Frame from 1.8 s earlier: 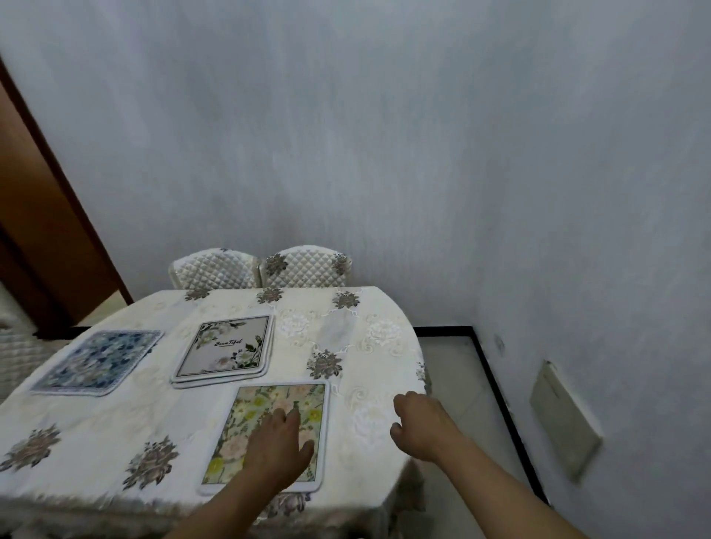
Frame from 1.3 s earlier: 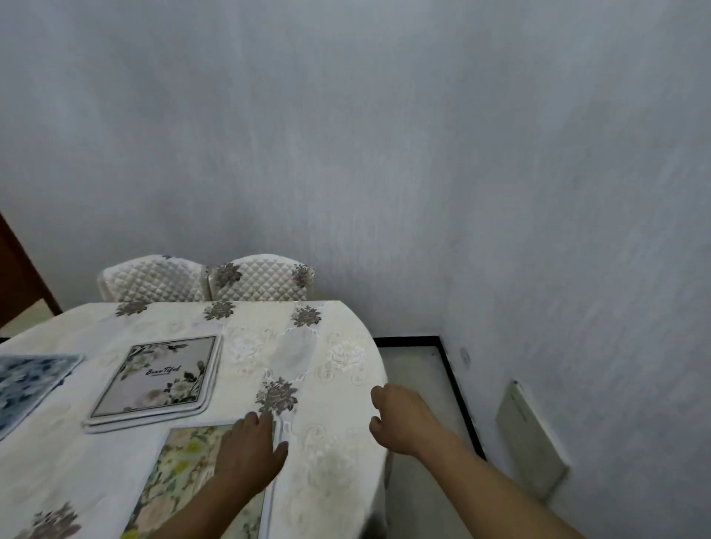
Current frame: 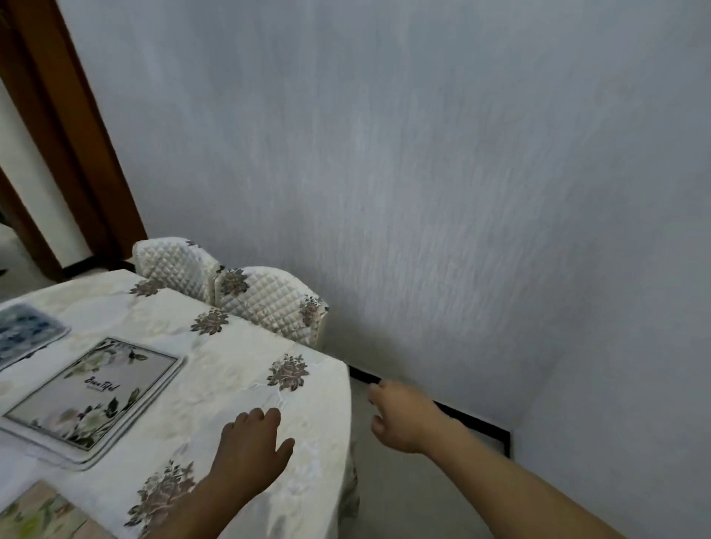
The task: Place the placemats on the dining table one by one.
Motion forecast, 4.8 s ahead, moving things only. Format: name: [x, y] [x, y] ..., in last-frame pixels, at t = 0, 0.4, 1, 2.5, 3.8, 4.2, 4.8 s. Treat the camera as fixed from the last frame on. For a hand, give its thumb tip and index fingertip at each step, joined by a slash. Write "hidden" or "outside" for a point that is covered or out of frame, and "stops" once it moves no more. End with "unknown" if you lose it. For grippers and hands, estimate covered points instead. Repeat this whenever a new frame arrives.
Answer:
white placemat with roses and cursive lettering: [94, 392] [94, 392] [94, 392] [94, 392] [163, 354] [240, 359] [242, 380]
left hand: [293, 438]/[276, 425] [316, 355]/[301, 350] [281, 322]/[261, 329] [223, 321]/[212, 337] [208, 330]/[214, 329] [288, 342]/[290, 345] [269, 360]/[260, 378]
right hand: [376, 414]/[376, 399] [375, 323]/[373, 317] [302, 272]/[297, 270] [194, 296]/[192, 293] [144, 322]/[141, 328] [221, 328]/[222, 325] [270, 361]/[256, 378]

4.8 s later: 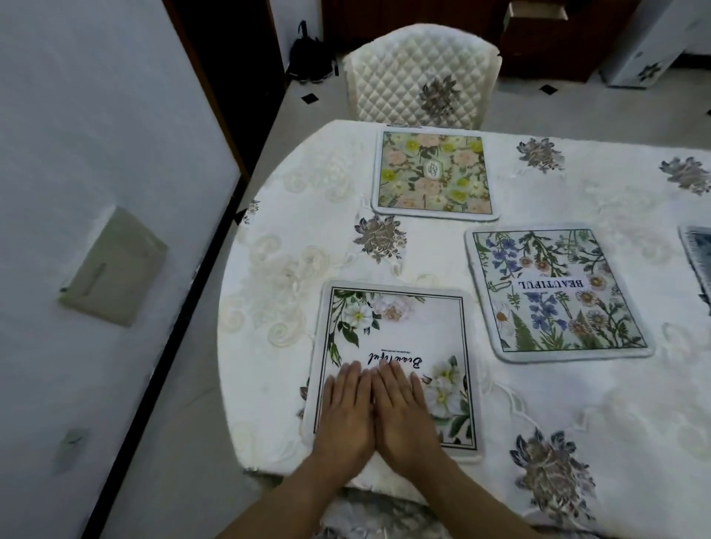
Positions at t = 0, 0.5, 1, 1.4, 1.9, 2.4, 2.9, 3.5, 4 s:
left hand: [372, 411]/[368, 375] [339, 406]/[327, 371] [364, 330]/[355, 297] [355, 305]/[345, 276] [326, 314]/[317, 289] [338, 420]/[326, 381] [420, 442]/[412, 420] [604, 467]/[575, 439] [581, 402]/[556, 379]
right hand: [371, 412]/[373, 372] [446, 416]/[452, 377] [372, 324]/[371, 298] [389, 316]/[399, 286] [437, 316]/[452, 287] [436, 418]/[449, 396] [583, 457]/[588, 455] outside outside

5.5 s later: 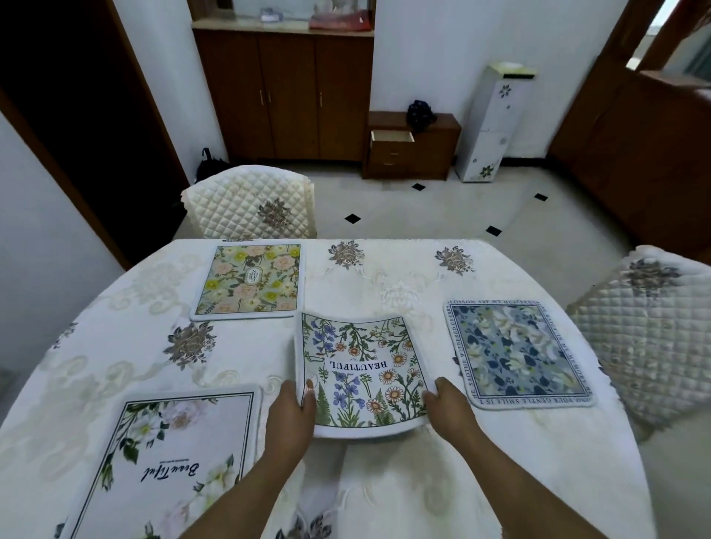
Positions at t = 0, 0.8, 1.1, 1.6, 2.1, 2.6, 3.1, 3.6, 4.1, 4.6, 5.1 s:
wildflower placemat with blue flowers and daisies: [362, 372] [438, 483] [434, 480] [423, 477] [405, 491] stops
left hand: [308, 386]/[303, 398] [395, 531]/outside outside [384, 515]/[352, 493] [382, 527]/[350, 490] outside/[389, 502] [369, 529]/[352, 482] [378, 426]/[369, 392] [374, 413]/[356, 381] [361, 442]/[338, 409] [363, 523]/[340, 480]
right hand: [427, 390]/[435, 401] [524, 533]/outside outside [480, 507]/[501, 486] [457, 531]/[468, 492] outside/[402, 506] [476, 522]/[477, 480] [375, 424]/[375, 386] [389, 413]/[393, 380] [442, 437]/[451, 404] [477, 527]/[479, 509]

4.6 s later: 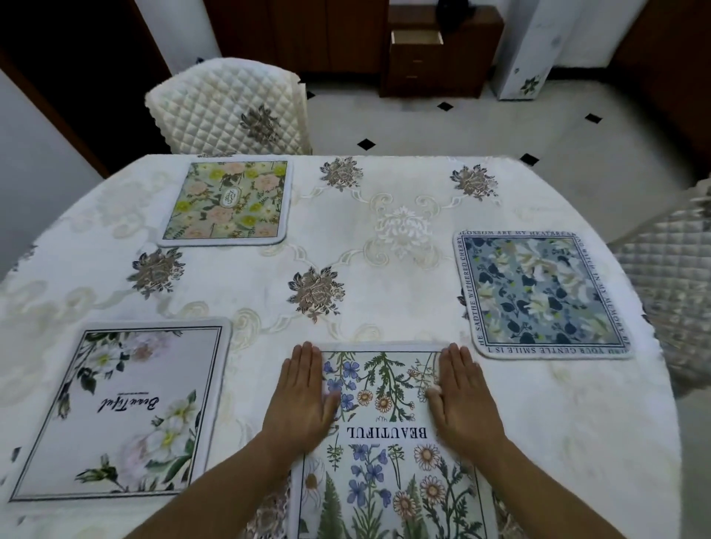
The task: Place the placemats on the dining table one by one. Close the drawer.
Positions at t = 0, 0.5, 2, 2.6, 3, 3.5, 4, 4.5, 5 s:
left hand: [336, 387]/[313, 349] [330, 472]/[310, 424] outside outside outside outside outside outside outside
right hand: [433, 386]/[448, 349] [461, 491]/[468, 468] outside outside outside outside outside outside outside

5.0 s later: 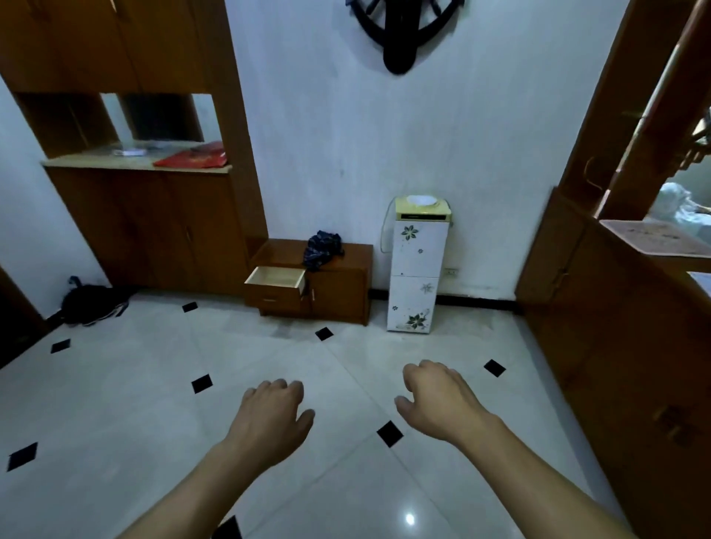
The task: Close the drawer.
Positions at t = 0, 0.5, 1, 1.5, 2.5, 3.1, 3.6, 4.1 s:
left hand: [314, 403]/[299, 397] [286, 285]/[274, 285] [246, 239]/[239, 240] [246, 215]/[242, 216] [253, 263]/[253, 260] [252, 286]/[252, 284] [260, 279]/[260, 275] [267, 270]/[268, 261]
right hand: [398, 392]/[412, 386] [341, 273]/[348, 271] [287, 239]/[292, 238] [273, 220]/[278, 220] [264, 261]/[265, 263] [271, 287]/[274, 285] [278, 280]/[281, 277] [282, 271]/[288, 262]

